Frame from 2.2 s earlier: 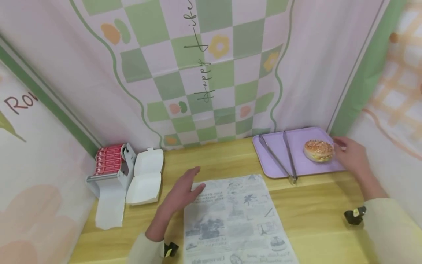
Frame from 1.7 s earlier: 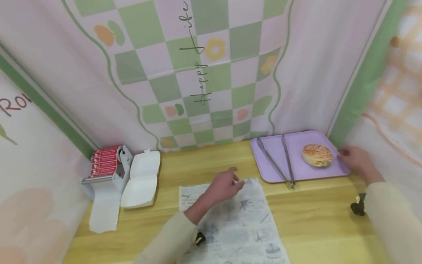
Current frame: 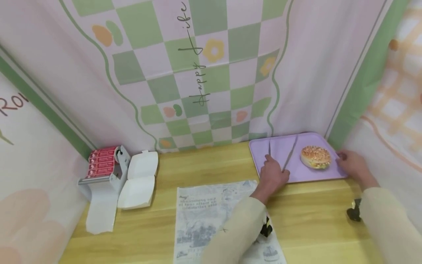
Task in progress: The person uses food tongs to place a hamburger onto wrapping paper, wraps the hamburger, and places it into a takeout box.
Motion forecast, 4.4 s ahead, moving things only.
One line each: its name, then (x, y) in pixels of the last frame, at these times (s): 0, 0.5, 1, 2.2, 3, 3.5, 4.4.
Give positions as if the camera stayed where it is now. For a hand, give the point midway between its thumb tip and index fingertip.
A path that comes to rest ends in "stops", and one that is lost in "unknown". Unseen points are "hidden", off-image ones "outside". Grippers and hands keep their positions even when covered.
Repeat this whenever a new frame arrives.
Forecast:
metal food tongs: (280, 158) (296, 161) (302, 162) (296, 161) (283, 159) (268, 167) (213, 200)
sesame bun hamburger: (316, 157) (316, 157) (316, 157) (317, 158) (305, 153) (290, 162) (241, 191)
left hand: (284, 163) (299, 169) (302, 170) (298, 170) (282, 168) (263, 176) (214, 206)

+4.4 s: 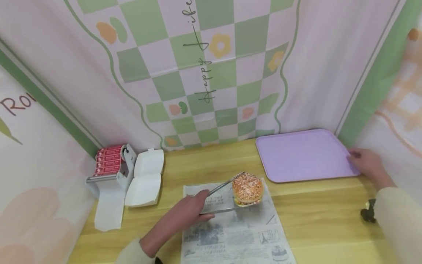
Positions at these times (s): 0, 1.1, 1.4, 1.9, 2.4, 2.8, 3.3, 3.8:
metal food tongs: (222, 199) (202, 229) (201, 230) (202, 229) (204, 230) (203, 231) (202, 228) (215, 213)
sesame bun hamburger: (248, 189) (225, 220) (224, 220) (224, 219) (227, 221) (228, 225) stops
left hand: (221, 205) (200, 240) (200, 239) (201, 239) (203, 242) (200, 238) (200, 238) (213, 220)

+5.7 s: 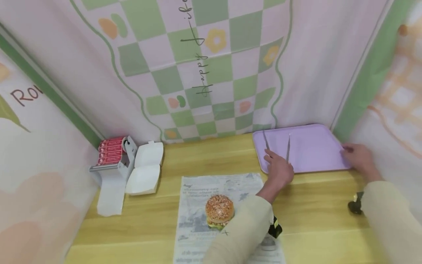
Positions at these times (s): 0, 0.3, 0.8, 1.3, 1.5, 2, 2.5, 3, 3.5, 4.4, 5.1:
metal food tongs: (278, 152) (275, 150) (272, 151) (269, 155) stops
newsprint-pattern wrapping paper: (224, 220) (224, 220) (224, 220) (224, 220) (224, 220) (224, 220) (224, 220) (224, 220) (217, 219) (212, 214) (213, 214)
left hand: (286, 156) (284, 157) (284, 156) (293, 148) (279, 149) (208, 177) (204, 201) (194, 187) (201, 191) (189, 208) (222, 191)
right hand: (352, 149) (351, 149) (351, 150) (351, 149) (351, 149) (339, 146) (258, 198) (256, 194) (225, 173) (225, 169) (230, 169)

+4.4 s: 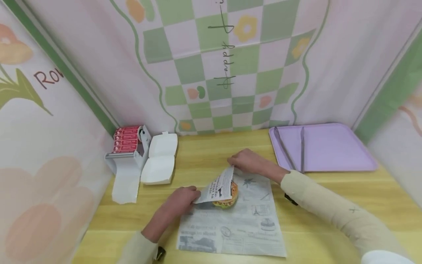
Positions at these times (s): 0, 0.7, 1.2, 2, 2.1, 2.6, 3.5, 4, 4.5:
newsprint-pattern wrapping paper: (234, 209) (236, 210) (236, 206) (237, 201) (237, 200) (230, 193) (234, 195) (236, 198) (232, 193)
left hand: (205, 202) (240, 186) (238, 184) (246, 192) (245, 194) (240, 197) (244, 191) (243, 199) (227, 214)
right hand: (242, 165) (247, 165) (280, 217) (271, 198) (264, 194) (240, 173) (232, 170) (236, 183) (235, 184)

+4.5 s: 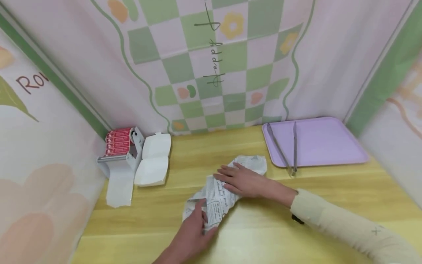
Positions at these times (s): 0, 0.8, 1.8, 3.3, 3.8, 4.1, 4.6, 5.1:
newsprint-pattern wrapping paper: (221, 194) (220, 194) (219, 199) (239, 203) (246, 204) stops
left hand: (221, 213) (221, 215) (220, 185) (234, 187) (235, 189) (240, 188) (239, 187) (242, 185)
right hand: (228, 182) (225, 184) (226, 184) (250, 187) (249, 186) (246, 182) (250, 180) (252, 175)

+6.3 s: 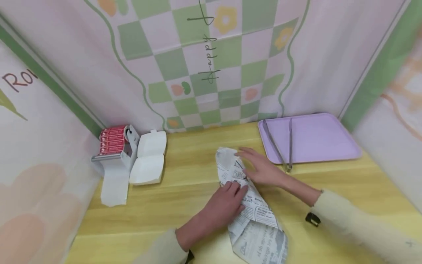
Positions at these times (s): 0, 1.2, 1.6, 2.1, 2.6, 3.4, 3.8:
right hand: (244, 166) (235, 152) (235, 150) (242, 150) (242, 152) (254, 158) (249, 152)

